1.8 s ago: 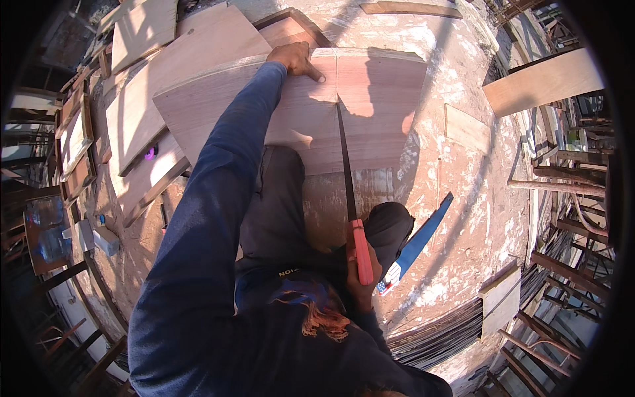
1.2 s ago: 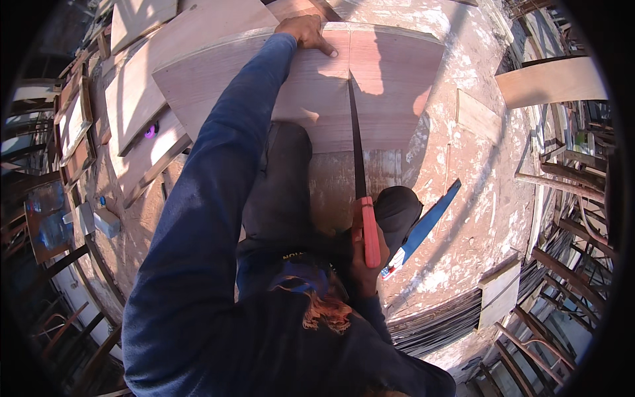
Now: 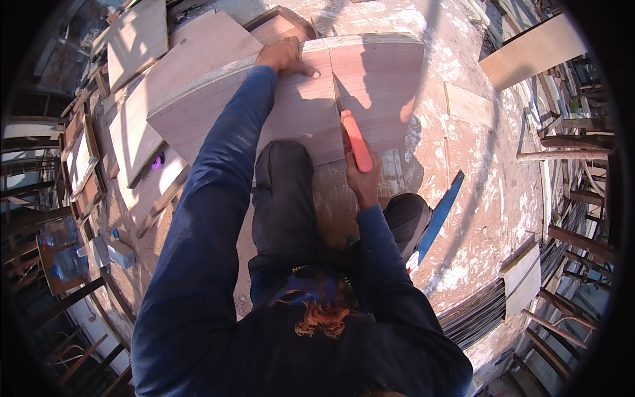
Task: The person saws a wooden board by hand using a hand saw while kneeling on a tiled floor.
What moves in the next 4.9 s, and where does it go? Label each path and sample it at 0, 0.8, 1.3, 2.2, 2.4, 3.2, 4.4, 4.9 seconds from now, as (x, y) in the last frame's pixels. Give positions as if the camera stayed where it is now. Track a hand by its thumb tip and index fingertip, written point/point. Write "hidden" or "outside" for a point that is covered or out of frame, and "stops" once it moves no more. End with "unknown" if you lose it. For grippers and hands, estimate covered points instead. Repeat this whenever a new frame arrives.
hand saw with red handle: (347, 119) (346, 140) (338, 104) (351, 168) (335, 97) (334, 103) (338, 151) (331, 105)
left hand: (314, 77)/(294, 48) (307, 67)/(289, 43) (301, 55)/(290, 42) (304, 40)/(277, 44) (309, 40)/(279, 40) (305, 40)/(277, 37) (298, 41)/(270, 38) (303, 42)/(274, 40)
right hand: (352, 151)/(356, 135) (352, 180)/(357, 164) (346, 136)/(349, 122) (360, 209)/(365, 190) (342, 127)/(344, 115) (340, 138)/(345, 118) (346, 196)/(354, 169) (337, 140)/(343, 118)

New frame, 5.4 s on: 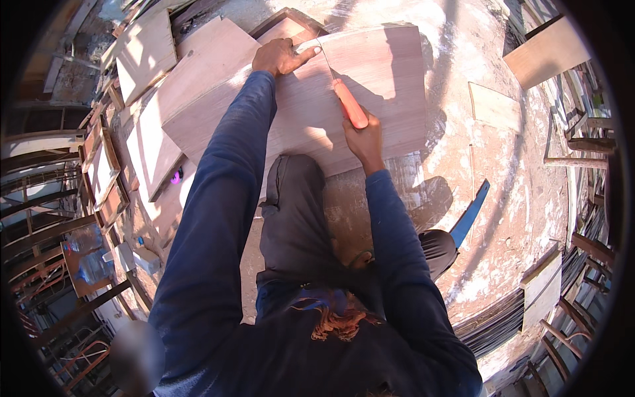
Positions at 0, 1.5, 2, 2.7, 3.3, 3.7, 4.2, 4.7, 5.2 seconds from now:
hand saw with red handle: (341, 91) (369, 159) (377, 191) (340, 95) (363, 151) (371, 209) (368, 189) (362, 160) (361, 133)
large plywood board: (296, 109) (299, 123) (296, 124) (299, 112) stops
left hand: (321, 53)/(289, 50) (316, 50)/(289, 51) (311, 54)/(287, 53) (330, 49)/(295, 45) (338, 50)/(303, 50) (328, 51)/(296, 57) (320, 51)/(294, 51) (316, 52)/(290, 52) (326, 52)/(302, 52)
right hand: (349, 121)/(350, 105) (372, 192)/(374, 178) (384, 232)/(388, 216) (338, 117)/(346, 101) (369, 190)/(371, 191) (378, 250)/(383, 237) (376, 230)/(379, 217) (370, 203)/(374, 182) (367, 170)/(369, 157)

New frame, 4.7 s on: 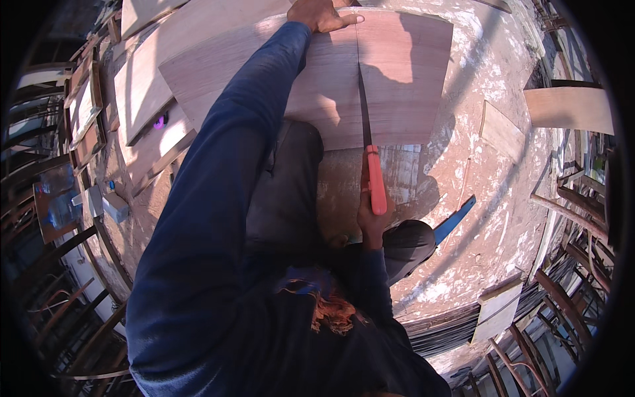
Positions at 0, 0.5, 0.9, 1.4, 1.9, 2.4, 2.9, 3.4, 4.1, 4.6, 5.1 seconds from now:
hand saw with red handle: (370, 145) (377, 117) (382, 93) (376, 126) (378, 160) (366, 101) (374, 128) (381, 170) (391, 161) (402, 121) (405, 125)
large plywood board: (311, 82) (315, 81) (323, 79) (317, 78) (311, 79) (313, 75) (325, 76) (328, 99) (350, 82) (351, 85) (355, 86)
left hand: (358, 21)/(328, 12) (369, 26)/(340, 17) (387, 23)/(347, 16) (377, 22)/(336, 16) (367, 20)/(331, 19) (370, 26)/(326, 17) (385, 36)/(345, 17) (409, 93)/(365, 49) (426, 62)/(397, 25) (433, 72)/(400, 31) (437, 73)/(406, 33)
right hand: (367, 191)/(377, 171) (372, 156)/(377, 144) (377, 122)/(381, 111) (373, 167)/(379, 151) (375, 203)/(378, 196) (364, 135)/(373, 116) (366, 165)/(380, 147) (365, 199)/(373, 190) (379, 198)/(383, 195) (391, 148)/(396, 138) (395, 156)/(400, 144)

